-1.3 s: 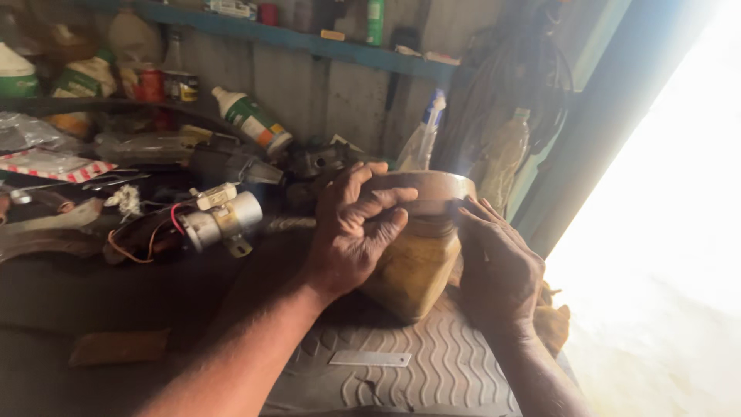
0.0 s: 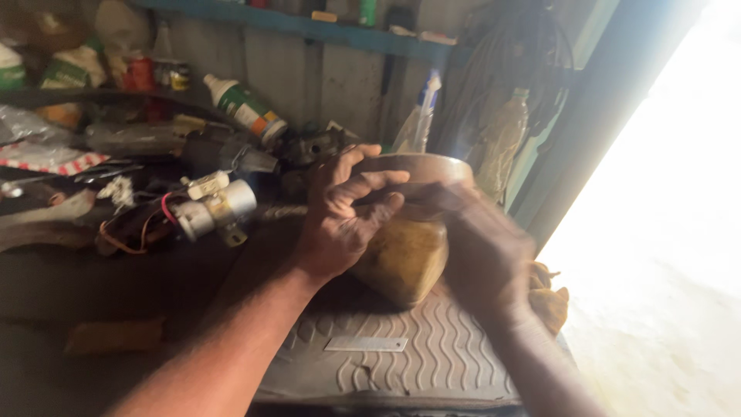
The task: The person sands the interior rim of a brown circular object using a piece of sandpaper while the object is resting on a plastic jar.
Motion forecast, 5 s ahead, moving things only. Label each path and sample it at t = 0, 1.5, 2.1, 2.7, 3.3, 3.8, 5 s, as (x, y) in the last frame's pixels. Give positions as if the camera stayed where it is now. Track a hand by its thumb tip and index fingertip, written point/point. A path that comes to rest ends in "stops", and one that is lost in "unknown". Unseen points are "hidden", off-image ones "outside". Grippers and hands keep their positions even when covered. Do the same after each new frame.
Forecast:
small piece of sandpaper: (440, 197) (464, 205) (478, 208) (453, 187) (435, 191) (432, 205) hidden
left hand: (402, 201)/(402, 177) (401, 209)/(403, 185) (399, 207)/(401, 184) (398, 208)/(402, 183) (389, 207)/(399, 182) (390, 211)/(401, 186) (398, 213)/(404, 178)
right hand: (450, 210)/(429, 200) (475, 228)/(473, 209) (485, 224)/(487, 209) (462, 198)/(455, 180) (443, 205)/(432, 189) (450, 214)/(442, 203) (351, 313)/(332, 298)

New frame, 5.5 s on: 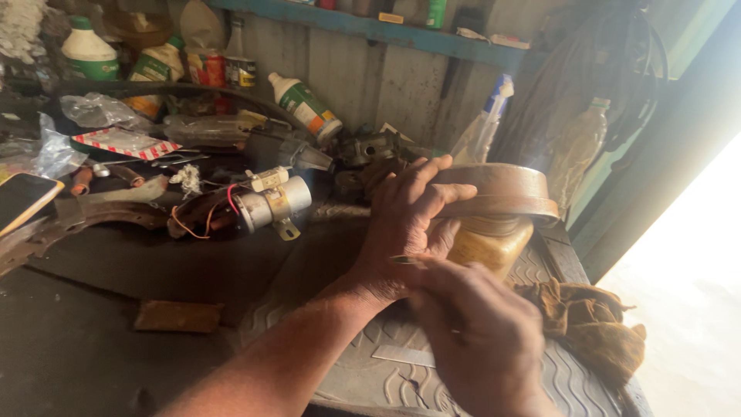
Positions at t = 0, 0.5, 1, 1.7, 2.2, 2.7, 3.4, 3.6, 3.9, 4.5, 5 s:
small piece of sandpaper: (405, 261) (576, 221) (544, 210) (552, 221) (525, 216) (534, 206) (524, 216) (521, 219) (526, 225) (489, 230) (524, 220)
right hand: (413, 288)/(410, 263) (575, 244)/(591, 227) (560, 232)/(555, 214) (566, 235)/(559, 219) (545, 234)/(538, 213) (545, 232)/(541, 197) (527, 253)/(508, 219) (532, 246)/(520, 218) (528, 252)/(528, 218) (522, 254)/(511, 228) (520, 254)/(530, 219)

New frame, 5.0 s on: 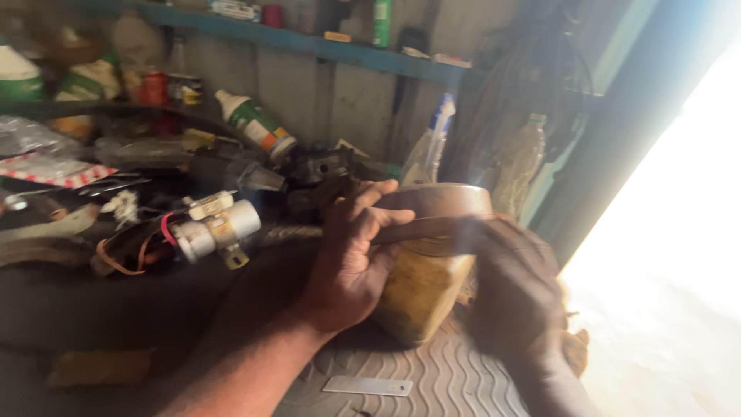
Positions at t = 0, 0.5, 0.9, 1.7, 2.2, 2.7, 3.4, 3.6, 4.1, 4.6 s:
brown circular object: (431, 210) (423, 211) (424, 212) (431, 208) (426, 206) (427, 208) (429, 209) (423, 210) (421, 216) (417, 216)
small piece of sandpaper: (463, 235) (475, 224) (487, 224) (494, 218) (477, 217) (485, 218) (490, 219) (482, 226) (491, 227) (462, 233)
left hand: (391, 246)/(404, 219) (388, 246)/(402, 218) (390, 246)/(401, 219) (389, 239)/(399, 215) (382, 239)/(400, 214) (386, 242)/(402, 216) (419, 239)/(406, 188) (442, 216)/(401, 178) (443, 219)/(405, 179) (428, 217)/(400, 182)
right hand: (461, 269)/(468, 235) (463, 257)/(471, 220) (489, 245)/(483, 220) (498, 247)/(493, 220) (489, 238)/(485, 215) (491, 236)/(482, 213) (497, 247)/(494, 221) (486, 254)/(484, 222) (491, 247)/(493, 223) (479, 253)/(468, 232)

